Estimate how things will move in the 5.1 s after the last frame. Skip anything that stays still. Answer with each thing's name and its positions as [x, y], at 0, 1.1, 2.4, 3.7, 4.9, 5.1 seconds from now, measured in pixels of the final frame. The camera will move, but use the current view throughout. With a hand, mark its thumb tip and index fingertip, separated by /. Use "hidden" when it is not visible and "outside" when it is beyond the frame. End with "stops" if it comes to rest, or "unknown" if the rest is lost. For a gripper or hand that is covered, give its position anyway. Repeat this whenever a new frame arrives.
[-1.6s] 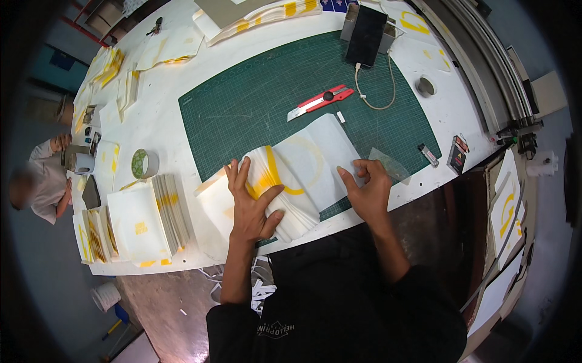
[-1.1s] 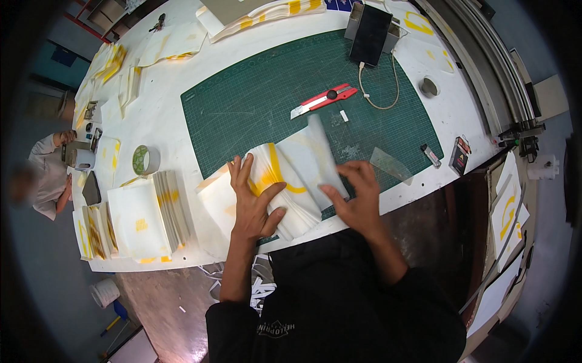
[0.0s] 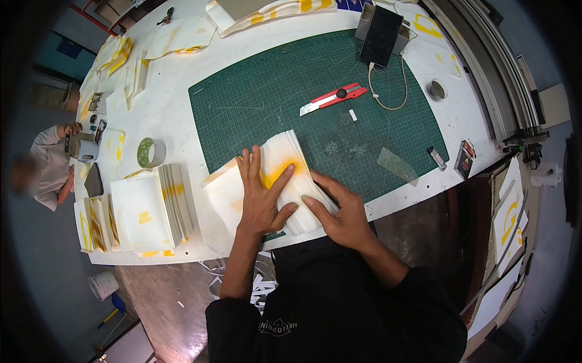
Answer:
right hand: [309, 200]/[313, 174] [297, 181]/[298, 143] [279, 174]/[284, 130] [281, 219]/[297, 161] [339, 173]/[342, 155] [329, 162]/[327, 142]

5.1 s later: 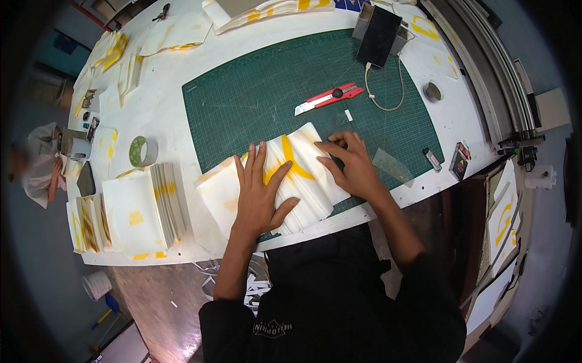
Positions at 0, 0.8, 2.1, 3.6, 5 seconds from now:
translucent plastic scraper strip: [393, 165] hidden [390, 165] [356, 215] [355, 129]
right hand: [323, 162]/[322, 142] [329, 167]/[320, 143] [386, 179]/[403, 163] [372, 208]/[362, 206] [317, 172]/[330, 145]

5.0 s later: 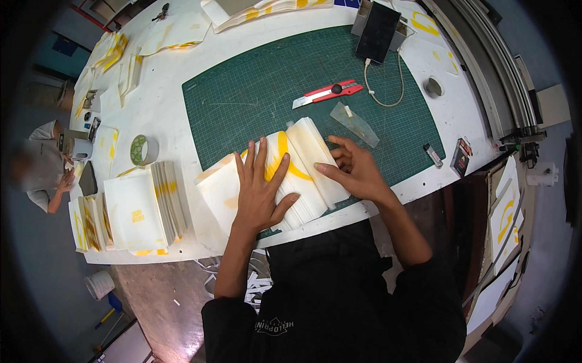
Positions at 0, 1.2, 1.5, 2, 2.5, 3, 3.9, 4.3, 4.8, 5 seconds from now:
translucent plastic scraper strip: [355, 124] [355, 124] [349, 121] [330, 163] [323, 154] [365, 151] [380, 155] [373, 152] [365, 148] [363, 152]
right hand: [317, 168]/[330, 141] [344, 190]/[337, 170] [351, 134]/[362, 122] [341, 166]/[332, 153] [343, 157]/[332, 152] [366, 164]/[367, 147] [320, 160]/[330, 130] [316, 140]/[327, 116] [357, 162]/[378, 146] [362, 160]/[375, 149]

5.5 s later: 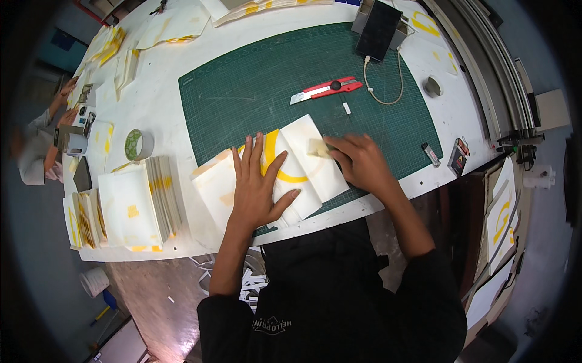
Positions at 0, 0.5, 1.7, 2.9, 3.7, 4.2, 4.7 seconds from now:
translucent plastic scraper strip: [322, 148] [316, 147] [384, 163] [346, 155] [324, 165] [304, 104] [349, 209]
left hand: [297, 188]/[284, 153] [295, 187]/[283, 153] [298, 209]/[265, 146] [295, 186]/[277, 153] stops
right hand: [334, 153]/[328, 138] [336, 149]/[327, 144] [321, 160]/[330, 136] [334, 176]/[345, 139] [337, 173]/[331, 156] [320, 115]/[314, 107] [363, 200]/[356, 198]

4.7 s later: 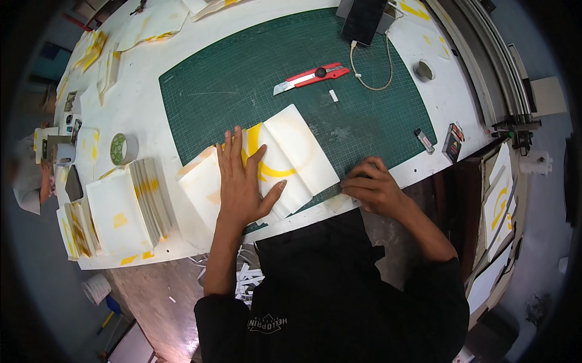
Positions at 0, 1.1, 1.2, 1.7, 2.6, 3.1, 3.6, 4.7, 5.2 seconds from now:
translucent plastic scraper strip: [340, 201] [373, 146] [373, 146] [373, 146] [363, 147] [315, 143] [283, 102] [372, 153] [372, 153]
left hand: [282, 179]/[263, 146] [285, 207]/[239, 142] [288, 197]/[253, 141] [285, 182]/[268, 145] [286, 182]/[281, 151] [285, 181]/[284, 156] [287, 180]/[282, 156] [281, 202]/[261, 147] [263, 216]/[235, 151]
right hand: [355, 191]/[347, 189] [321, 136]/[318, 122] [313, 148]/[318, 122] [298, 120]/[310, 99] [366, 154]/[380, 139] [330, 149]/[326, 136] [305, 105]/[299, 101] [318, 165]/[317, 140] [318, 131]/[313, 120]

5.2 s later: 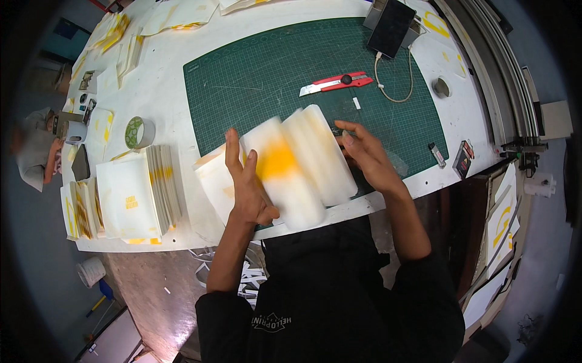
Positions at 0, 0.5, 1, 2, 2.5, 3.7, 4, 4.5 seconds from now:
left hand: [282, 213]/[262, 146] [306, 191]/[302, 156] [310, 188]/[307, 160] stops
right hand: [342, 136]/[336, 125] [321, 156]/[339, 123] [315, 120]/[324, 99] [345, 168]/[344, 138] [351, 185]/[351, 156] [311, 108]/[317, 89] [327, 138]/[333, 110] [344, 175]/[349, 145]

